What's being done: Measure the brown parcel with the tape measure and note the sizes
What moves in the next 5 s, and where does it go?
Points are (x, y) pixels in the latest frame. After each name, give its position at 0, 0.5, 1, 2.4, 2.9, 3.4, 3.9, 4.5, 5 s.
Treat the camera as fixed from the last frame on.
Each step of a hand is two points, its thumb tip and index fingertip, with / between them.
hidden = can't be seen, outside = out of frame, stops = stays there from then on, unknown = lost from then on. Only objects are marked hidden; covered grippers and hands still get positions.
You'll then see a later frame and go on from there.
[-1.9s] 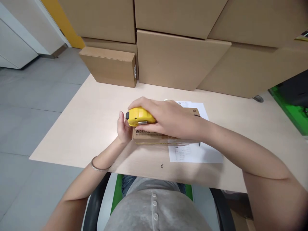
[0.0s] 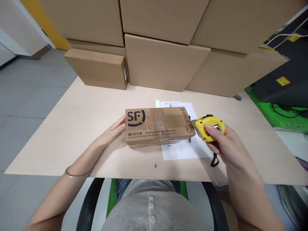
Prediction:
brown SF Express parcel with yellow tape: (159, 126) (160, 132) hidden (157, 133) (157, 132) (158, 135) (157, 134) (155, 133) (154, 133)
yellow tape measure: (209, 128) (176, 100) (153, 103) (164, 104) (177, 93) (180, 103) (161, 127) (161, 125) (161, 125)
black pen: (190, 129) (190, 129) (190, 129) (190, 129) (190, 129) (190, 129) (190, 129) (190, 129) (213, 150)
left hand: (125, 125)/(133, 114) (154, 175)/(154, 139) unknown
right hand: (205, 122)/(206, 127) (174, 94)/(174, 101) (145, 113)/(147, 104) (158, 114)/(162, 106) (172, 88)/(171, 94) (174, 99)/(174, 105) (155, 123)/(160, 120) (188, 132)/(197, 140) (189, 144)/(193, 147)

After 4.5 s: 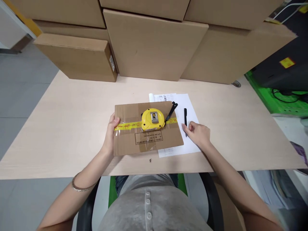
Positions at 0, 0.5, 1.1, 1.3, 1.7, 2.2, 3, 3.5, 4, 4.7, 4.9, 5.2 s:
black pen: (186, 121) (208, 142) (196, 149) (197, 148) (197, 149) (197, 148) (198, 148) (200, 149) (200, 148) (192, 130) (185, 127) (186, 124)
right hand: (183, 125)/(192, 132) (183, 137)/(188, 140) (172, 148)/(180, 153) (173, 148)/(182, 154) (173, 148)/(182, 154) (173, 147)/(182, 153) (175, 147)/(184, 152) (175, 146)/(185, 152) (175, 147)/(185, 152) (180, 134)/(187, 146) (181, 131)/(188, 142) (186, 114)/(187, 112)

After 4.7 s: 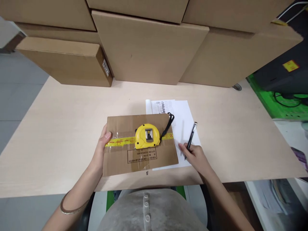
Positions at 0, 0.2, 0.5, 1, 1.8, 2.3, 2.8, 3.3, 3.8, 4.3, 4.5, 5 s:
brown SF Express parcel with yellow tape: (140, 144) (141, 148) (143, 148) (145, 147) (141, 147) (144, 146) (144, 147) (144, 143) (144, 135) stops
yellow tape measure: (147, 136) (147, 136) (147, 136) (142, 150) (187, 138) (188, 138) (119, 148) (198, 133) (218, 160) (105, 138) (157, 134) (202, 126)
black pen: (191, 139) (184, 135) (185, 140) stops
left hand: (112, 130)/(117, 124) (114, 131)/(119, 123) (115, 131)/(120, 120) (113, 136)/(114, 118) (113, 142)/(122, 130) (111, 139)/(122, 130) (92, 130)/(117, 118) (100, 122)/(122, 116) (98, 136)/(113, 120) (97, 136)/(108, 127) (100, 136)/(109, 126) (101, 135)/(108, 126)
right hand: (178, 144)/(186, 156) (180, 139)/(187, 151) (184, 127)/(185, 122) (145, 163)/(146, 137) (189, 144)/(185, 131) (186, 145)/(183, 130) (124, 153)/(120, 141) (191, 129)/(189, 126) (205, 160)/(209, 142) (111, 147)/(103, 129) (161, 141)/(157, 126) (197, 135)/(195, 122)

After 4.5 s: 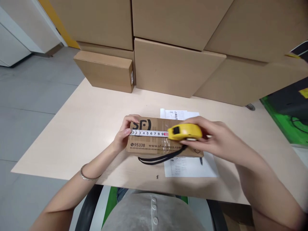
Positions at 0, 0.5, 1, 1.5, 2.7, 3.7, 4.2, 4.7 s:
brown SF Express parcel with yellow tape: (164, 137) (164, 137) (163, 138) (160, 141) (160, 157) (163, 151) (162, 149) (162, 159)
yellow tape measure: (185, 133) (220, 135) (169, 130) (222, 136) (162, 120) (199, 127) (189, 116) (207, 137)
left hand: (129, 131)/(135, 124) (130, 130)/(135, 124) (122, 127)/(135, 124) (128, 157)/(134, 134) (149, 118)/(157, 117) (152, 120)/(158, 116) (142, 205)/(154, 171) (131, 127)/(137, 122)
right hand: (182, 142)/(179, 129) (214, 143)/(212, 131) (169, 139)/(167, 128) (223, 131)/(210, 130) (156, 130)/(156, 116) (187, 135)/(192, 125) (185, 118)/(185, 110) (206, 133)/(198, 129)

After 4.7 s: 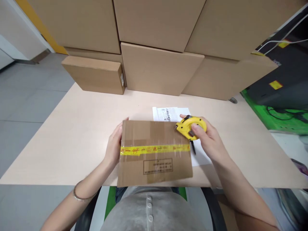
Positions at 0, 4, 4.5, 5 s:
brown SF Express parcel with yellow tape: (155, 153) hidden (150, 147) (151, 146)
yellow tape measure: (192, 128) (160, 134) stops
black pen: (193, 143) (195, 126) stops
right hand: (190, 123)/(184, 122) (176, 128)/(182, 132) stops

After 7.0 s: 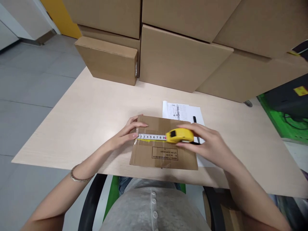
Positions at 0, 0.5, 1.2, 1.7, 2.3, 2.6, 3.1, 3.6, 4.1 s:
brown SF Express parcel with yellow tape: (165, 142) (166, 141) (167, 142) (166, 137) (174, 131) (174, 134) (173, 131) (175, 131) (175, 133)
yellow tape measure: (180, 135) (210, 140) (150, 141) (221, 131) (246, 144) (152, 122) (227, 130) (234, 131) (212, 132)
left hand: (138, 134)/(146, 127) (134, 134)/(142, 127) (124, 120)/(141, 117) (123, 108)/(144, 108) (135, 123)/(147, 115) (124, 113)/(143, 116) (137, 124)/(143, 114) (135, 122)/(142, 112) (130, 117)/(139, 103)
right hand: (179, 144)/(176, 130) (206, 145)/(205, 133) (155, 141)/(149, 134) (215, 127)/(212, 130) (225, 146)/(238, 129) (149, 131)/(139, 115) (217, 138)/(215, 123) (218, 138)/(217, 117) (196, 140)/(200, 125)

